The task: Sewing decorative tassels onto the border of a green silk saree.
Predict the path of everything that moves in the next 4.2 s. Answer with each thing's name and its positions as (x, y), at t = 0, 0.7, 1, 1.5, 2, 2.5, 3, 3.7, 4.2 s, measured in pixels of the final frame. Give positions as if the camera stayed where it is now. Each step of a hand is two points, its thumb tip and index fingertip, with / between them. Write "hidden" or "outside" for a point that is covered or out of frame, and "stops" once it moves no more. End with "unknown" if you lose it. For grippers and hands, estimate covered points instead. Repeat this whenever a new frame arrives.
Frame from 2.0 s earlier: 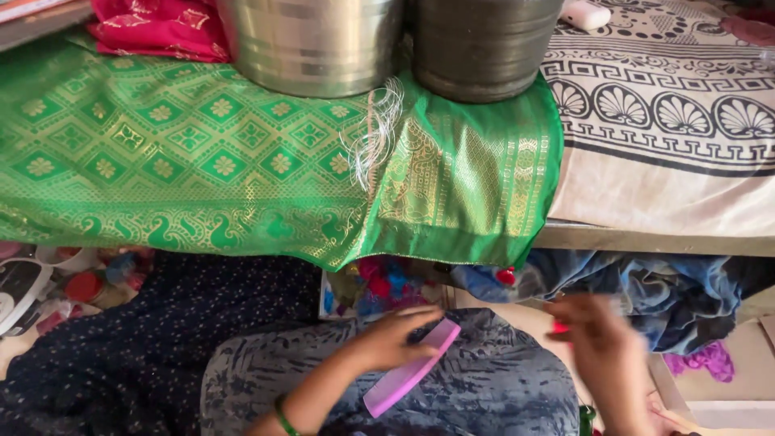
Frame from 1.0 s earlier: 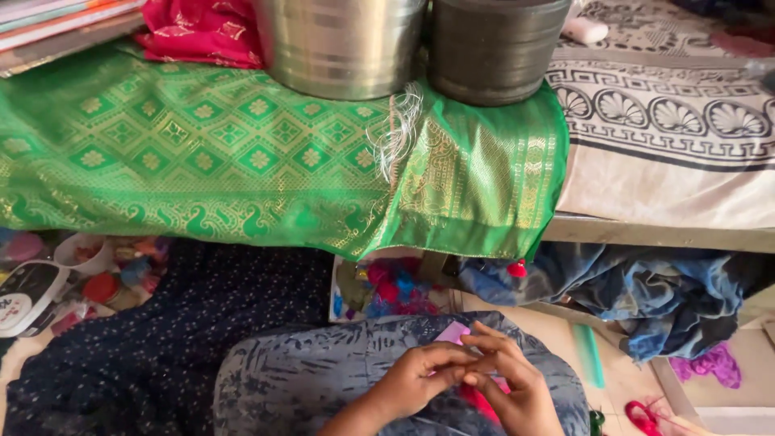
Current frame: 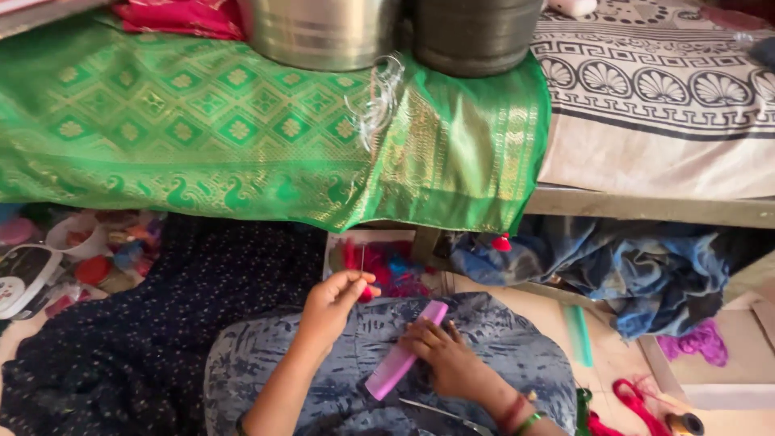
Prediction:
pink plastic comb: (406, 351) (596, 322) (643, 348) (568, 333) (583, 326) (555, 328) (579, 337) (544, 333) (558, 333)
bundle of red silk thread: (366, 293) (514, 303) (559, 346) (506, 357) (506, 348) (496, 348) (496, 342) (484, 343) (477, 342)
left hand: (364, 282)/(372, 281) (513, 297)/(519, 302) (511, 340)/(515, 338) (457, 366)/(461, 371) (450, 357)/(455, 362) (445, 356)/(449, 361) (438, 358)/(442, 363) (428, 359)/(431, 363) (417, 362)/(421, 365)
right hand: (439, 377)/(402, 342) (589, 339)/(588, 334) (615, 387)/(626, 371) (559, 372)/(569, 368) (577, 363)/(584, 355) (566, 372)/(563, 359) (583, 376)/(591, 361) (566, 383)/(567, 380) (575, 373)/(582, 369)

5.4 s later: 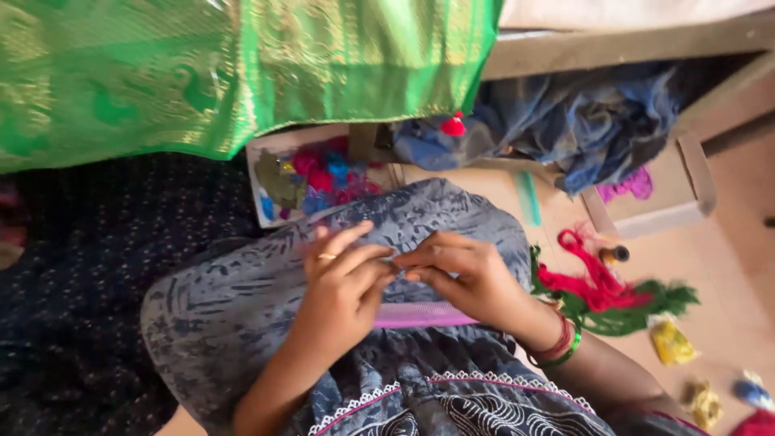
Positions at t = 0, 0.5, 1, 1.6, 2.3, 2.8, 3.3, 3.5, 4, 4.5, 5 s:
bundle of red silk thread: (395, 263) (533, 216) (466, 193) (461, 200) (437, 205) (460, 219) (461, 193) (431, 200) (434, 192) (441, 199) (441, 202)
sewing needle: hidden hidden hidden hidden hidden hidden hidden hidden (459, 141) (455, 136) (491, 124)
left hand: (383, 276)/(382, 277) (425, 256)/(417, 255) (435, 147)/(437, 137) (440, 170)/(439, 141) (451, 133)/(472, 129) (443, 139)/(468, 145) (446, 158)/(460, 151) (432, 145)/(444, 152) (435, 144)/(450, 140) (436, 148)/(455, 154) (434, 146)/(451, 143)
right hand: (412, 281)/(400, 261) (773, 122)/(744, 135) (483, 155)/(484, 150) (455, 169)/(452, 172) (453, 185)/(446, 181) (454, 187)/(444, 179) (463, 156)/(464, 142) (465, 145)/(472, 134) (491, 118)/(504, 123) (470, 144)/(486, 136) (501, 110)/(505, 106)

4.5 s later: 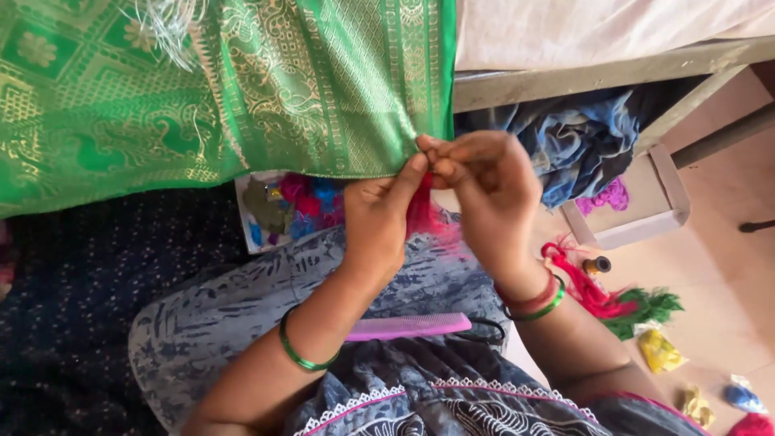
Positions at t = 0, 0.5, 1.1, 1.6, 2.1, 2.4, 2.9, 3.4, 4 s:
pink plastic comb: (406, 327) (406, 327) (406, 327) (406, 327) (406, 327) (406, 327) (406, 327) (406, 327) (392, 336)
bundle of red silk thread: (425, 212) (425, 215) (445, 138) (518, 85) (562, 186) (497, 211) (403, 188) (409, 205) (398, 184)
green silk saree with gold border: (228, 94) (217, 100) (222, 100) (218, 99) (232, 101) (211, 102) (189, 92) (207, 84) (237, 85)
sewing needle: (436, 154) (469, 141) (567, 24) hidden hidden hidden (425, 254) hidden hidden
left hand: (419, 164)/(437, 170) (417, 163)/(433, 160) (415, 156)/(425, 157) (411, 156)/(423, 155) (426, 191)/(430, 179) (408, 178)/(408, 167) (402, 178)/(415, 176) (394, 155)/(396, 141) (413, 151)/(420, 141)
right hand: (450, 160)/(464, 153) (477, 129)/(481, 125) outside/(590, 22) unknown

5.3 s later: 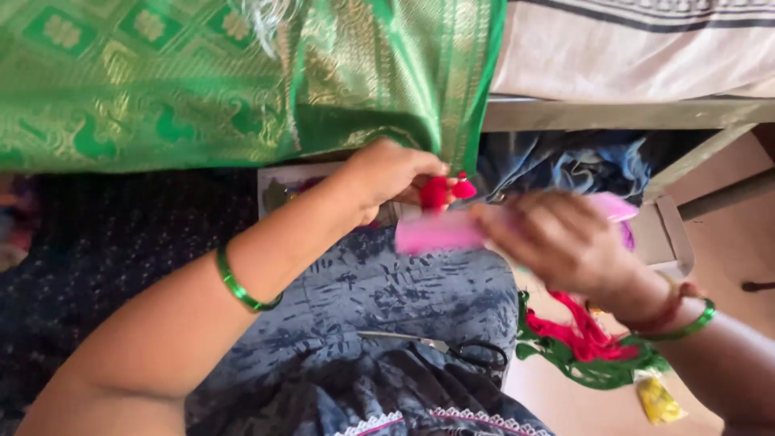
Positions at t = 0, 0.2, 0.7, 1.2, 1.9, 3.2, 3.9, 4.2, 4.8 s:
pink plastic comb: (496, 224) (495, 225) (516, 192) (501, 224) (495, 254) (409, 318) stops
bundle of red silk thread: (434, 196) (428, 201) (427, 219) (428, 200) (424, 218) hidden (430, 201) (429, 238) (430, 214)
green silk saree with gold border: (260, 82) (261, 95) (267, 93) (256, 79) (266, 89) (241, 95) (234, 105) (252, 99) (251, 89)
left hand: (441, 166)/(447, 181) (440, 171)/(445, 184) (442, 172)/(441, 186) (436, 168)/(441, 183) (435, 174)/(442, 184) (437, 191)/(431, 187) (432, 195)/(428, 188) (437, 189)/(446, 187) (433, 201)/(425, 198)
right hand: (503, 221)/(477, 202) (500, 224)/(472, 202) (505, 204)/(478, 186) (492, 225)/(465, 218) (482, 257)/(462, 253) (440, 174)/(436, 161) (426, 164)/(421, 156) (451, 191)/(435, 200) (446, 172)/(437, 169)

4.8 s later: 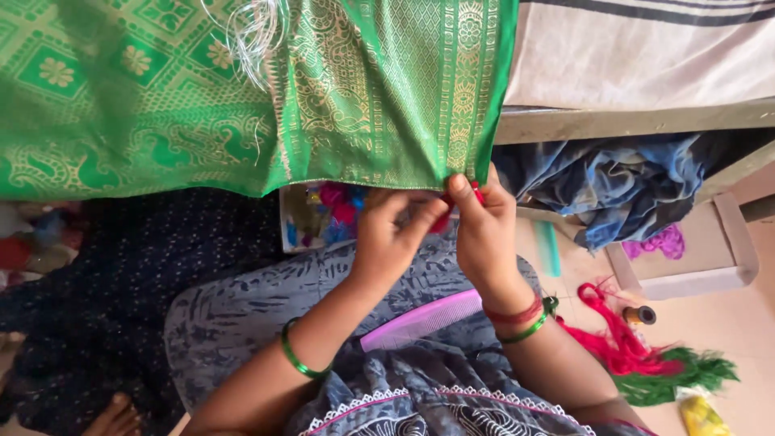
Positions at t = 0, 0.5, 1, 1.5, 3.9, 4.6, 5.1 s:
bundle of red silk thread: (441, 220) (442, 236) (444, 230) (472, 220) (450, 221) (450, 217) (436, 231)
green silk saree with gold border: (260, 97) (274, 105) (259, 101) (246, 87) (293, 116) (283, 124) (279, 118)
left hand: (443, 207)/(436, 204) (446, 198)/(456, 201) (444, 202)/(441, 189) (457, 188)/(467, 186) (441, 181)/(438, 181) (447, 191)/(454, 202) (447, 191)/(452, 199)
right hand: (459, 177)/(449, 173) (451, 217)/(451, 198) (459, 205)/(444, 208) (486, 222)/(484, 220) unknown

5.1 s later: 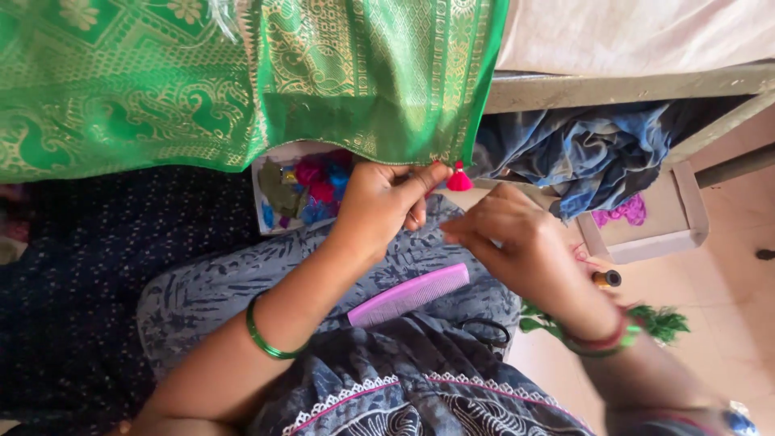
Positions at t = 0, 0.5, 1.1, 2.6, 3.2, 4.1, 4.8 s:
bundle of red silk thread: (428, 211) (413, 227) (418, 220) hidden (431, 210) (426, 187) (411, 181)
green silk saree with gold border: (248, 85) (238, 70) (245, 71) (239, 64) (262, 70) (262, 78) (254, 75)
left hand: (439, 167)/(445, 176) (431, 183)/(430, 183) (426, 178)/(431, 168) (432, 175)/(428, 171) (444, 176)/(452, 175) (453, 180)/(455, 170) (439, 170)/(438, 167)
right hand: (457, 238)/(452, 229) (492, 161)/(463, 150) (414, 161)/(397, 159) (430, 147)/(420, 140) (464, 170)/(467, 160) (434, 146)/(432, 135) (442, 161)/(421, 152)

